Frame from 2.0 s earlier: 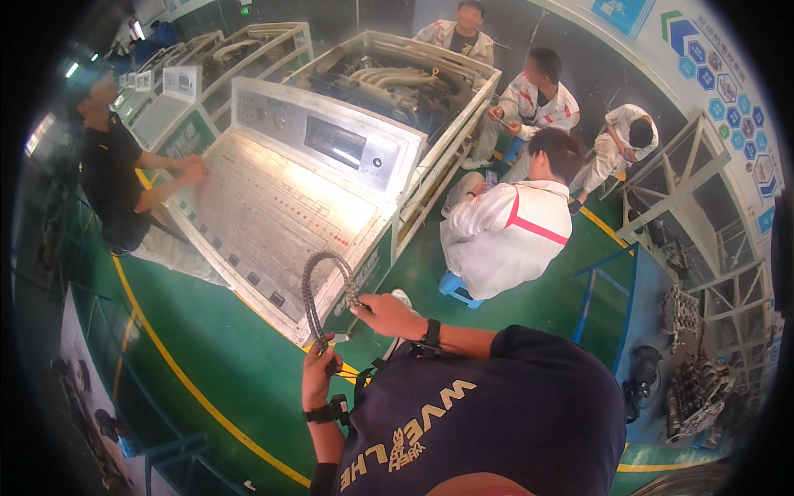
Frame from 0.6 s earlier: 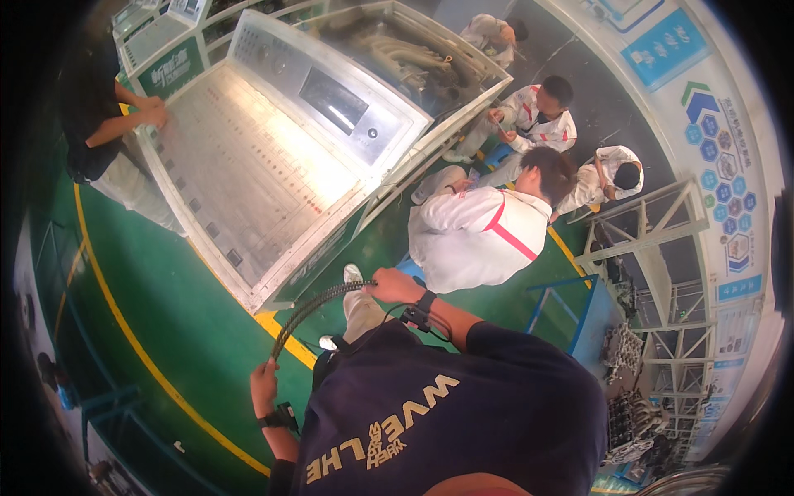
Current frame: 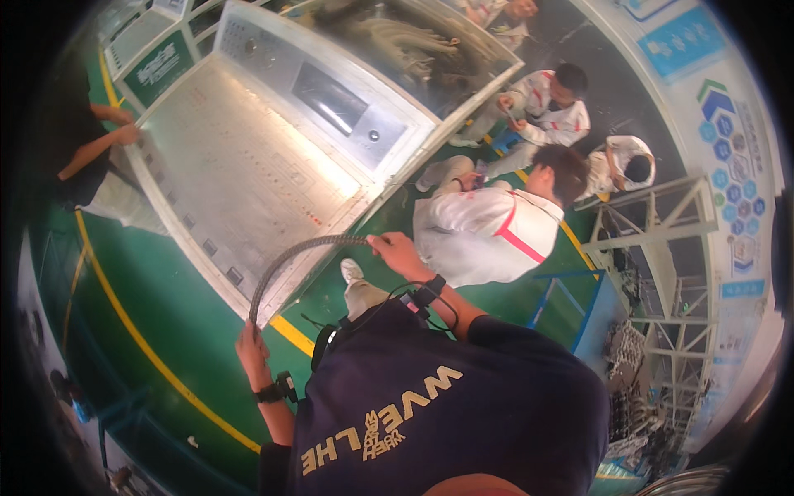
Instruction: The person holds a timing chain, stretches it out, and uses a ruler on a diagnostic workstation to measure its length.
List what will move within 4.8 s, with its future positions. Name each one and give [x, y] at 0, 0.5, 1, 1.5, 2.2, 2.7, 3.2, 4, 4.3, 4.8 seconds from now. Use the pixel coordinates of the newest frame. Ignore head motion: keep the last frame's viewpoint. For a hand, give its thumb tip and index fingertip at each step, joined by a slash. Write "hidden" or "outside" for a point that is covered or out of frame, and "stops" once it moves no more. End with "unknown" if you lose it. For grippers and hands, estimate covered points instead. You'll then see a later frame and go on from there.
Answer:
metal timing chain: [288, 254] [242, 148] [328, 149] [323, 121] [356, 107] [355, 149] [304, 184] [284, 159] [292, 192] [244, 121]
left hand: [247, 321]/[258, 331] [228, 247]/[241, 254] [264, 211]/[269, 224] [274, 173]/[279, 189] [289, 159]/[297, 172] [269, 192]/[278, 204] [257, 252]/[269, 264] [256, 249]/[266, 257] [261, 257]/[272, 268] [239, 217]/[253, 218]
right hand: [370, 236]/[376, 253] [348, 172]/[348, 191] [363, 165]/[363, 182] [385, 169]/[381, 179] [379, 162]/[381, 174] [369, 180]/[376, 188] [378, 176]/[388, 181] [373, 169]/[377, 173] [369, 187]/[376, 192] [339, 150]/[341, 163]

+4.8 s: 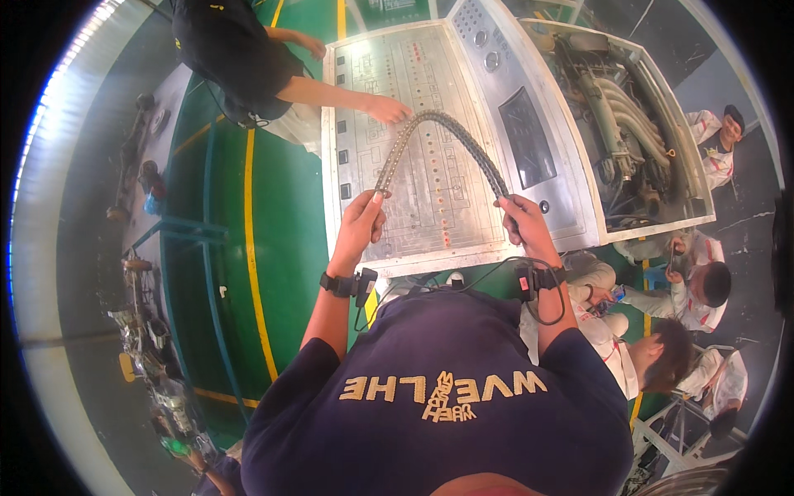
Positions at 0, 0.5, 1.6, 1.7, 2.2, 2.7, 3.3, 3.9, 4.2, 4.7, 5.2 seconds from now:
metal timing chain: [432, 115] [456, 171] [431, 133] [431, 131] [431, 135] [441, 153] [419, 128] [437, 129] [429, 133] stops
left hand: [377, 197]/[389, 205] [379, 200]/[390, 213] [405, 200]/[409, 214] [405, 196]/[409, 210] [398, 194]/[401, 209] [379, 185]/[379, 201] [339, 118]/[342, 127] [387, 187]/[385, 189] [395, 200]/[389, 200] [393, 206]/[386, 208] [406, 220]/[395, 222]
right hand: [502, 201]/[497, 212] [496, 203]/[493, 220] [469, 195]/[466, 209] [472, 187]/[469, 202] [474, 169]/[483, 180] [497, 177]/[501, 186] [498, 95]/[497, 100] [490, 184]/[489, 181] [477, 199]/[478, 197] [458, 199]/[462, 195] [460, 203]/[464, 199]

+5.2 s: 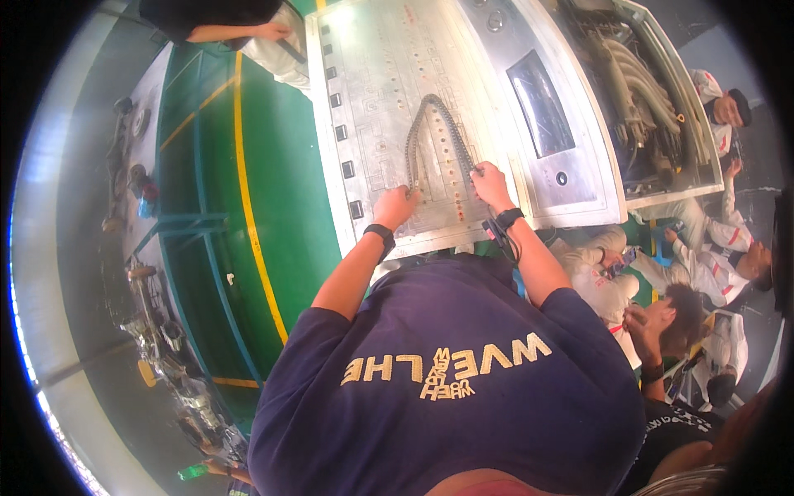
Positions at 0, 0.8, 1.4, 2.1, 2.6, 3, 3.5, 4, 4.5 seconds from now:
metal timing chain: [431, 99] [434, 105] [431, 108] [439, 135] [474, 162] [479, 164] [468, 151] [462, 146] [452, 155]
left hand: [416, 193]/[405, 195] [435, 193]/[422, 200] [447, 195]/[434, 207] [447, 182]/[436, 187] [480, 208]/[473, 205] [479, 218]/[473, 216] [470, 210]/[462, 210] [462, 208]/[449, 213] [436, 192]/[419, 194]
right hand: [472, 173]/[476, 169] [471, 192]/[476, 194] [464, 192]/[472, 193] [464, 198]/[473, 197] [490, 218]/[502, 218] [493, 219]/[502, 216] [487, 213]/[495, 208] [487, 199]/[496, 199] [464, 210]/[462, 211]

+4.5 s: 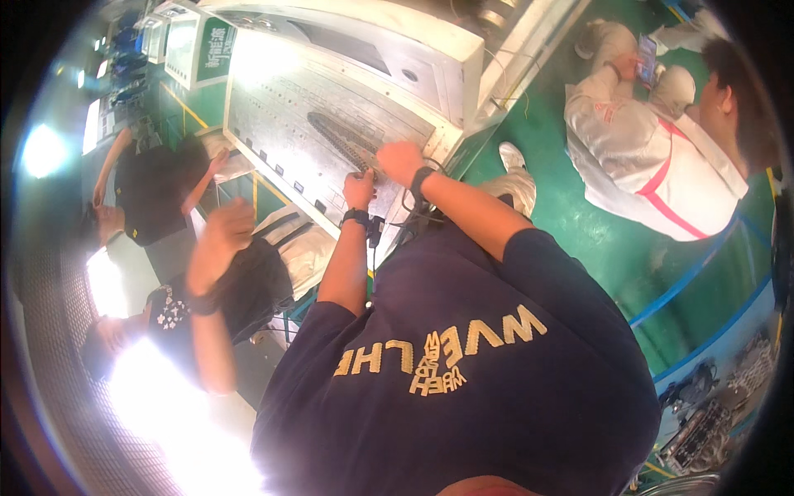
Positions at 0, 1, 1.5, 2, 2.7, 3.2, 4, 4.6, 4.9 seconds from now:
metal timing chain: [340, 136] [355, 131] [361, 127] [354, 128] [358, 139] [354, 134] [369, 139] [370, 145] [377, 148]
left hand: [367, 166]/[364, 176] [358, 140]/[356, 146] [365, 150]/[367, 157] [370, 162]/[370, 169] [391, 172]/[396, 181] [382, 162]/[381, 169] [387, 165]/[387, 156] [386, 171]/[388, 163] [379, 169]/[379, 156]
right hand: [385, 163]/[388, 163] [430, 152]/[443, 146] [428, 154]/[441, 149] [428, 156]/[439, 152] [424, 160]/[435, 156] [396, 176]/[406, 167] [433, 193]/[444, 184] [441, 213]/[437, 201] [447, 217]/[443, 205]

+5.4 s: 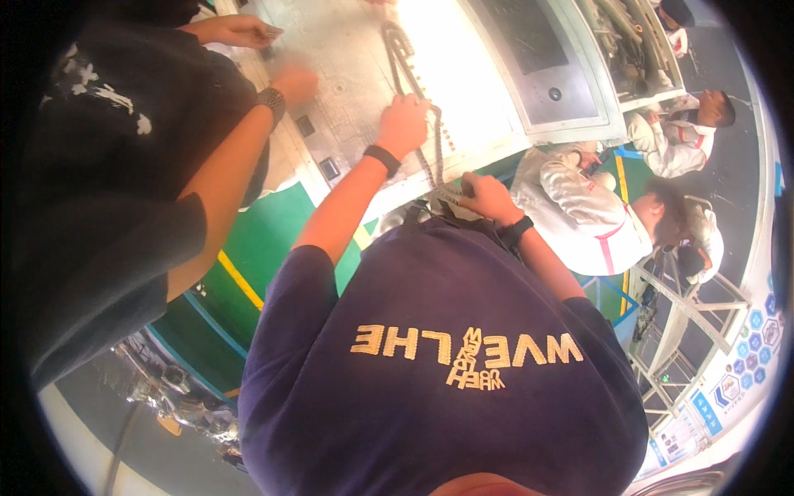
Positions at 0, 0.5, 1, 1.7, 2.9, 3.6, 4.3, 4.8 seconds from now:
metal timing chain: [429, 109] [430, 134] [437, 132] [433, 126] [409, 114] [415, 121] [423, 126] [416, 120]
left hand: [421, 121]/[428, 104] [423, 129]/[434, 119] [432, 133]/[434, 124] [431, 131]/[437, 122] [423, 140]/[421, 133] stops
right hand: [463, 203]/[467, 194] [482, 156]/[483, 147] [500, 142]/[497, 142] [457, 128]/[452, 118] [484, 187]/[486, 184] [487, 193]/[481, 187] [557, 218]/[560, 215] [627, 152]/[636, 93]

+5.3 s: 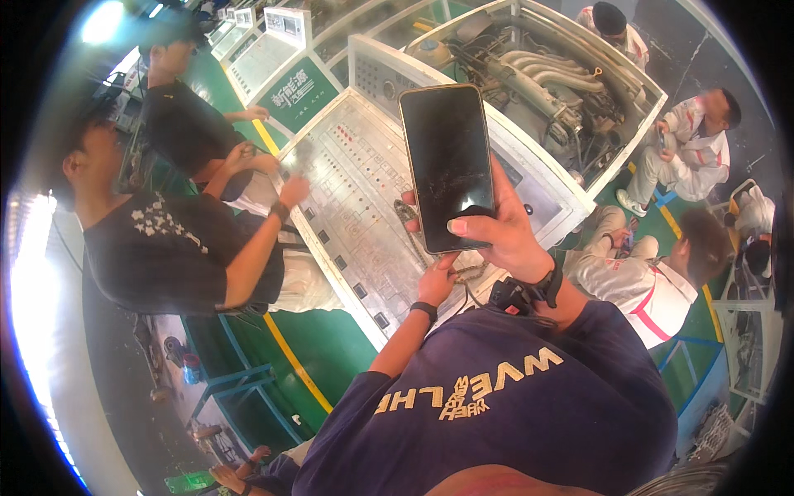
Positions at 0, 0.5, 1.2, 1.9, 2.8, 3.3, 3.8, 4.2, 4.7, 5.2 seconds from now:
metal timing chain: [462, 273] [460, 271] [447, 266] [449, 267] [444, 276] [447, 283] [439, 274] [431, 274] [423, 276] [425, 277]
smartphone: [448, 167] [458, 169] [511, 210] hidden hidden hidden hidden hidden hidden hidden
left hand: [451, 277]/[455, 262] [455, 276]/[452, 275] [455, 276]/[451, 273] [457, 281]/[455, 274] [427, 245]/[428, 231] [408, 226]/[408, 219] [352, 266]/[348, 269] [343, 324]/[342, 321] [348, 329]/[338, 328] [352, 331]/[343, 327]
right hand: [459, 225]/[446, 143] [469, 227]/[457, 139] [538, 209]/[503, 201] [556, 344]/[554, 341] [547, 283]/[552, 286] [477, 249]/[491, 241] [510, 233]/[513, 235] [513, 216]/[516, 213] [497, 210]/[503, 200] [500, 215]/[506, 204]

